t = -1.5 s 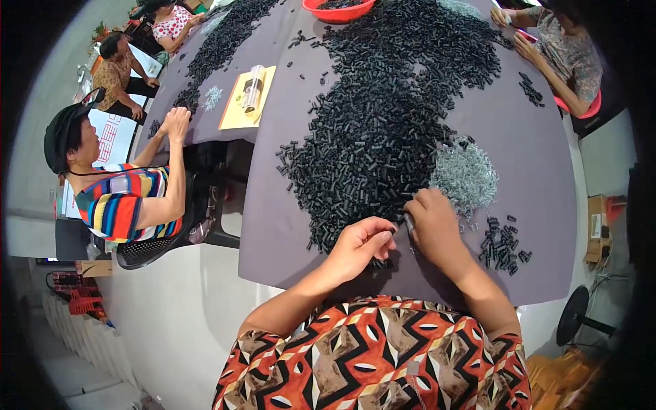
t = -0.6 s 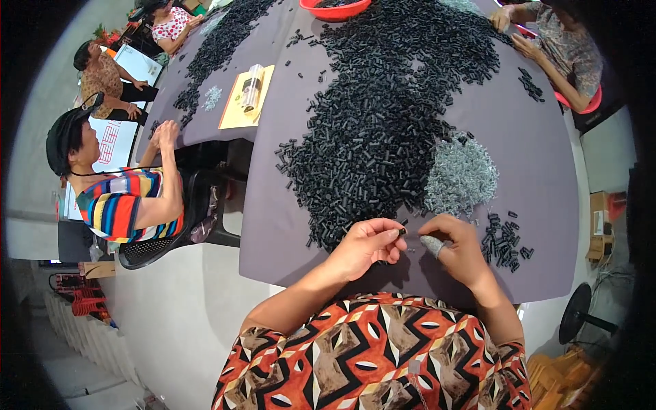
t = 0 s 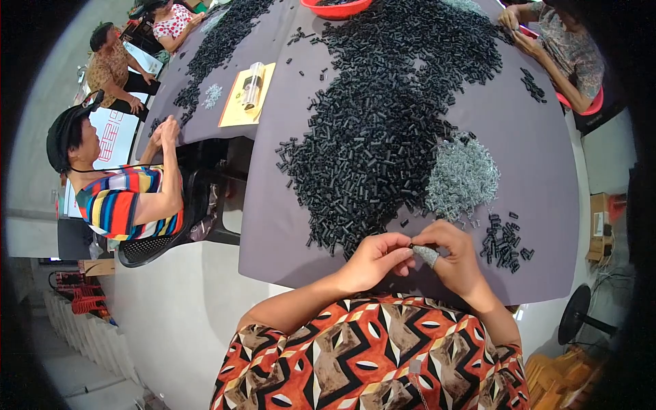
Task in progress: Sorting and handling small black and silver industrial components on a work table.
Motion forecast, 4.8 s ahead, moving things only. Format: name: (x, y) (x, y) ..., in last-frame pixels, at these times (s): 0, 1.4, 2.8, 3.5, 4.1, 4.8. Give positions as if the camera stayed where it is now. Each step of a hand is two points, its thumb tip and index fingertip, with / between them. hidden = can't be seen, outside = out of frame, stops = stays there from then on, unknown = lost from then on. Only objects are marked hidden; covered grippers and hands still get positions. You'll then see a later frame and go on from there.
small black plastic tube: hidden hidden hidden hidden (406, 219) (416, 237)
left hand: (408, 250)/(415, 249) (407, 240)/(409, 246) (411, 237)/(421, 241) (403, 208)/(409, 201) (406, 226)/(402, 221) (413, 241)/(415, 237)
right hand: (425, 251)/(417, 240) (417, 241)/(414, 234) (411, 249)/(413, 228) (502, 231)/(505, 205) (419, 260)/(419, 250) (428, 245)/(422, 234)

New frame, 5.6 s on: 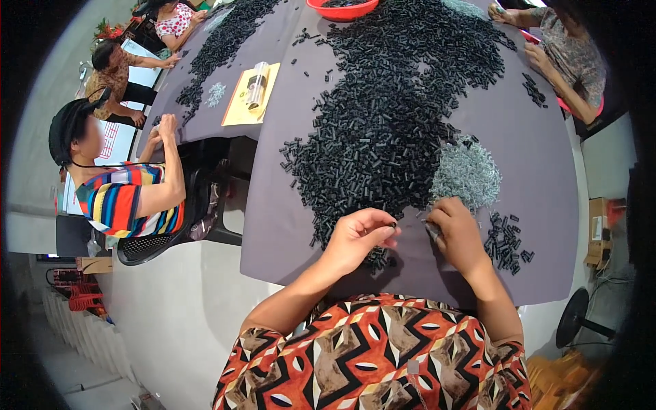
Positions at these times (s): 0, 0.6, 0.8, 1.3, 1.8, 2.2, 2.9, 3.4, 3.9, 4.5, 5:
small black plastic tube: (394, 224) (398, 225) (396, 224) (406, 226) (413, 229) (417, 232) (417, 233) (428, 242) (432, 219) (429, 225) (428, 227)
left hand: (389, 230)/(394, 224) (393, 231)/(398, 225) (392, 230)/(397, 225) (402, 231)/(405, 227) (409, 235)/(411, 232) (413, 237)/(415, 233) (413, 237)/(416, 234) (425, 247)/(427, 244) (427, 227)/(429, 224) (428, 231)/(431, 230) (422, 232)/(426, 228)
right hand: (435, 229)/(432, 219) (437, 229)/(432, 215) (440, 227)/(433, 214) (436, 231)/(434, 219) (433, 233)/(424, 226) (426, 236)/(422, 230) (426, 238)/(422, 231) (433, 247)/(429, 242) (445, 220)/(439, 201) (437, 229)/(434, 224) (447, 224)/(440, 211)

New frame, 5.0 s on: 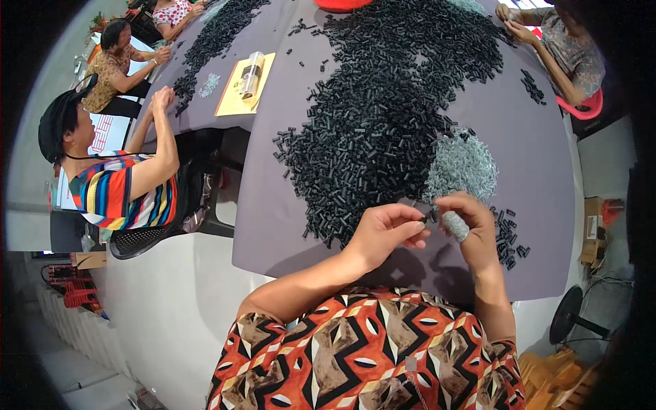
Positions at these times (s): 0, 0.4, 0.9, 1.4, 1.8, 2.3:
left hand: (418, 224)/(422, 220) (418, 228)/(420, 224) (419, 236)/(426, 238) (419, 229)/(422, 227) (417, 237)/(420, 243) (420, 226)/(423, 226)
right hand: (443, 217)/(436, 203) (423, 228)/(432, 226) (433, 243)/(435, 234) (434, 222)/(435, 222) (428, 246)/(430, 238) (415, 242)/(427, 217)

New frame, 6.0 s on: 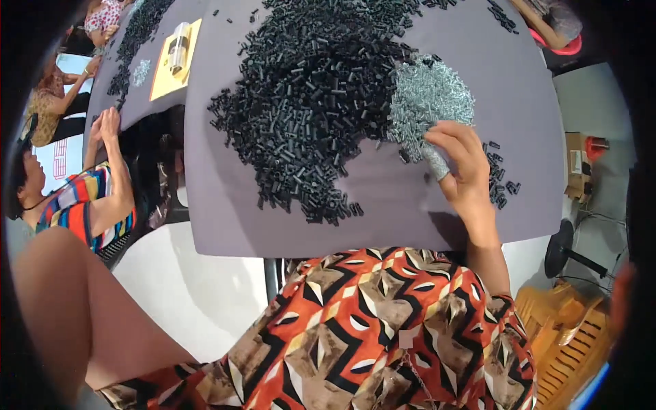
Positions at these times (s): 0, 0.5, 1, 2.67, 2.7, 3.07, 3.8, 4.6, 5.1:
right hand: (443, 162)/(432, 135) (433, 164)/(424, 139) (422, 181)/(410, 160) (423, 179)/(412, 163) (428, 177)/(419, 160) (441, 161)/(441, 151) (412, 183)/(406, 172) (429, 188)/(407, 171) (414, 181)/(409, 170)

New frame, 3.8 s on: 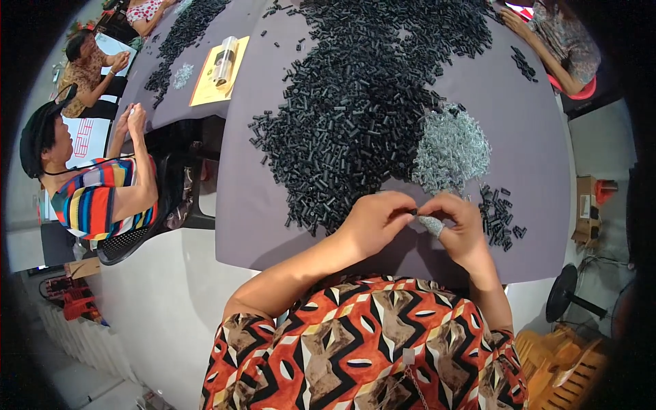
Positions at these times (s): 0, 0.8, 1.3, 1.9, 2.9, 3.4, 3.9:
small black plastic tube: (414, 212) (423, 208) (424, 208) (415, 220) (374, 202) (384, 206) (363, 200)
left hand: (409, 218)/(414, 210) (417, 207)/(420, 196) (417, 210)/(421, 202) (411, 229)/(414, 217) (369, 206)/(383, 204) (382, 213)/(390, 203) (358, 205)/(363, 193)
right hand: (430, 222)/(426, 211) (444, 228)/(427, 211) (432, 220)/(429, 210) (443, 232)/(425, 217) (407, 203)/(396, 187) (408, 236)/(403, 222) (400, 205)/(390, 191)

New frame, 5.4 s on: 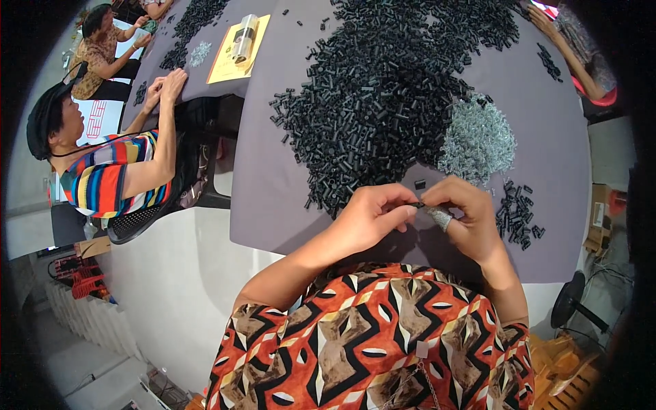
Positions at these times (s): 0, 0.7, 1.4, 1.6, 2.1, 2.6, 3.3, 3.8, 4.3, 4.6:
small black plastic tube: (418, 205) (429, 213) (432, 212) (434, 214) (435, 202) (437, 197) hidden hidden hidden hidden
small black plastic tube: (420, 184) (420, 184) (420, 184) (420, 184) (420, 184) (420, 184) (420, 184) (421, 194) (422, 204) (427, 210)
left hand: (410, 210)/(413, 208) (421, 214)/(425, 213) (424, 211)/(428, 215) (427, 214)/(431, 217) (434, 206)/(435, 208) (430, 197)/(434, 197) (418, 179)/(421, 172) (413, 188)/(417, 182) (419, 210)/(421, 201) (421, 213)/(425, 203)
right hand: (444, 217)/(432, 201) (456, 225)/(439, 211) (454, 221)/(443, 214) (455, 222)/(445, 214) (448, 216)/(437, 186) (431, 209)/(436, 183) (484, 208)/(488, 182) (457, 223)/(453, 202) (448, 222)/(445, 204) (449, 224)/(442, 205)

